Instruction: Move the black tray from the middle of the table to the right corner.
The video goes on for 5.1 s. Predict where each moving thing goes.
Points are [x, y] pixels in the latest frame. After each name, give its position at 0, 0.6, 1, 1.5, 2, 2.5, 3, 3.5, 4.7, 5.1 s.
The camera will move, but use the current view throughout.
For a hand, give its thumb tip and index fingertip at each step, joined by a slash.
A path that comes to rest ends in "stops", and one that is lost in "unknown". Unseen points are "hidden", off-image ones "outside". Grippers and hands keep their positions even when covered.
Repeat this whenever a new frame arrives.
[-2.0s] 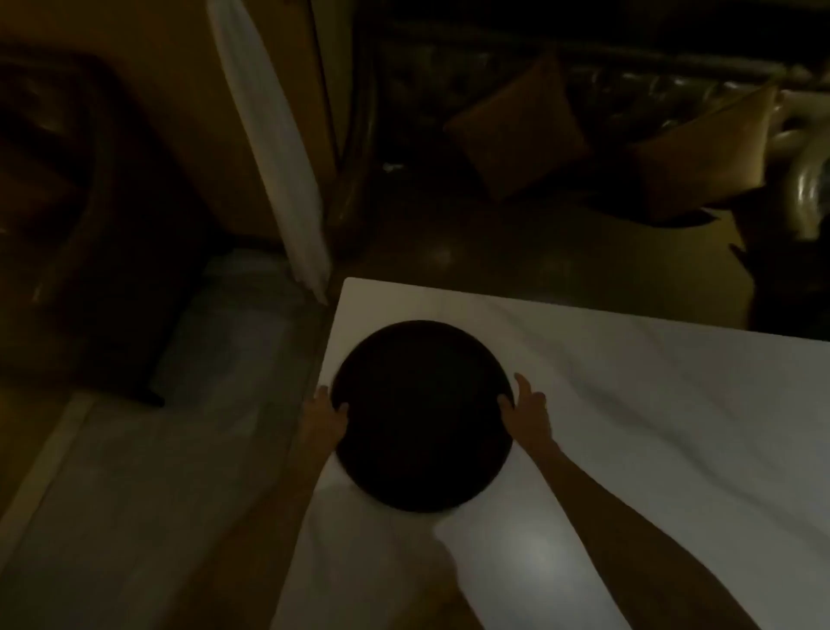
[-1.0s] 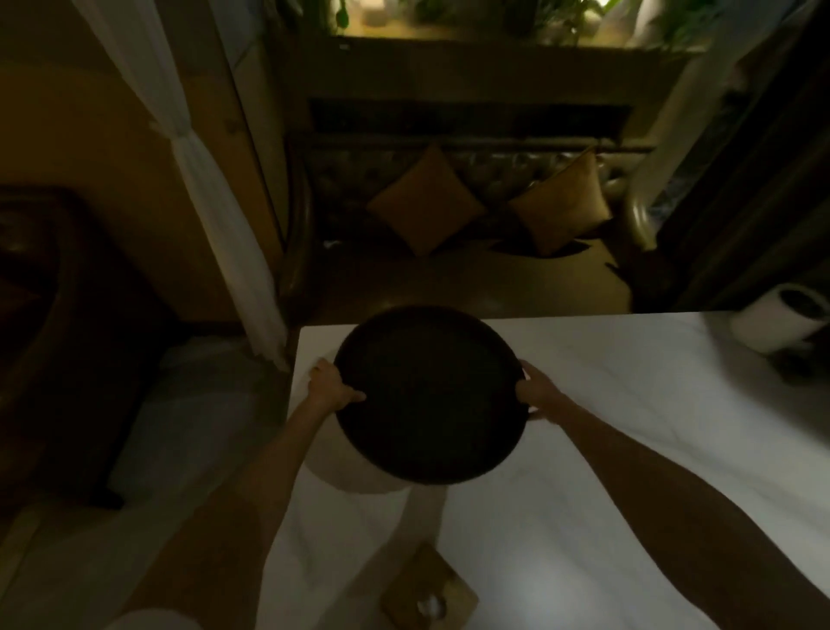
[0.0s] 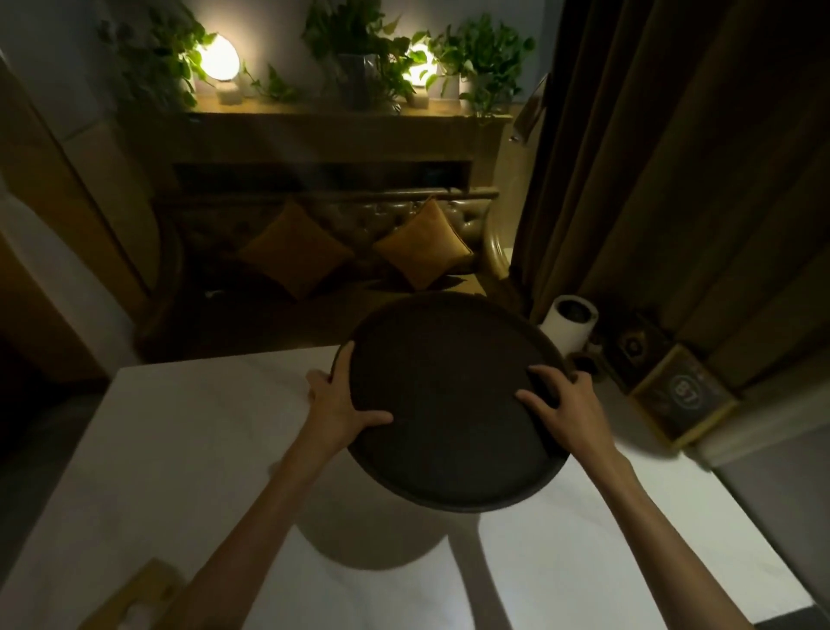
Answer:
round black tray: [454, 400] [566, 451] [650, 458] [616, 455] [596, 453] [595, 444] [597, 439] stops
left hand: [392, 413]/[351, 345] [509, 454]/[486, 400] [601, 459]/[574, 418] [569, 467]/[543, 427] [549, 465]/[530, 428] [570, 478]/[547, 439] [572, 477]/[547, 442] [577, 476]/[545, 438] [581, 478]/[551, 438] [579, 475]/[555, 440]
right hand: [520, 392]/[533, 369] [631, 454]/[646, 437] [704, 470]/[711, 456] [658, 467]/[668, 463] [638, 473]/[655, 465] [622, 488]/[641, 469] [626, 482]/[642, 469] [622, 486]/[639, 469] [623, 490]/[639, 471] [625, 492]/[641, 472]

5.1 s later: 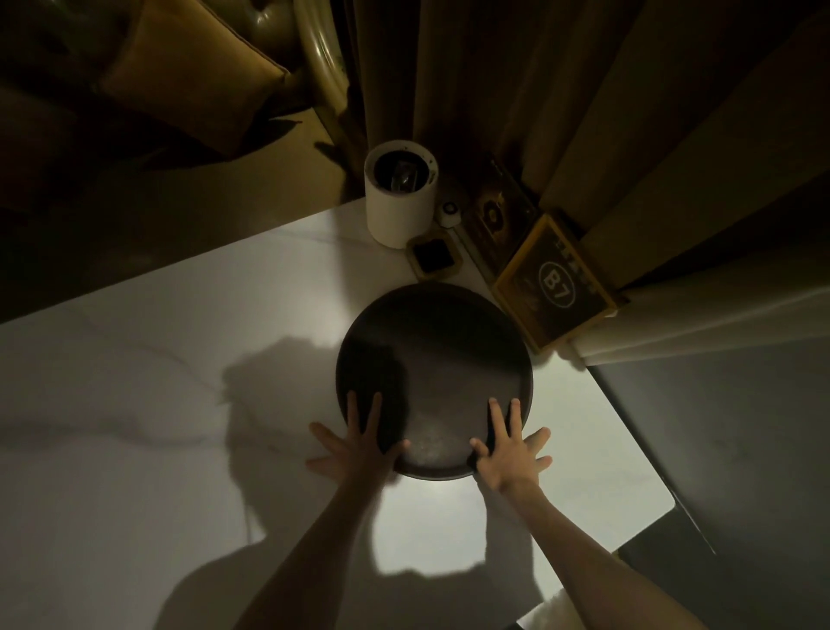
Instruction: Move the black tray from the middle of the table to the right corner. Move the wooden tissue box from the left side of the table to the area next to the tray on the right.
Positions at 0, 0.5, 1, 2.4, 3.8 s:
wooden tissue box: hidden hidden outside outside [162, 565]
left hand: [409, 441]/[377, 396] [318, 461]/[301, 441] outside outside [136, 585]/[115, 550]
right hand: [473, 438]/[497, 402] [467, 421]/[484, 408] [69, 445]/[138, 446] outside [156, 602]/[177, 509]

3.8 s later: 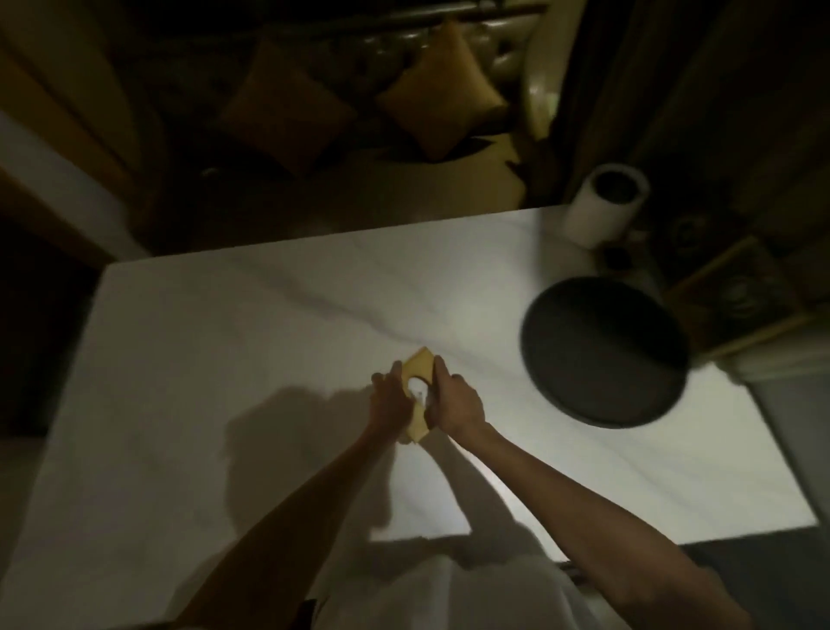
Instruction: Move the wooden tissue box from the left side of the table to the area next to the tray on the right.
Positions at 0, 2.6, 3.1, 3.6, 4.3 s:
wooden tissue box: [418, 391] hidden [742, 400] stops

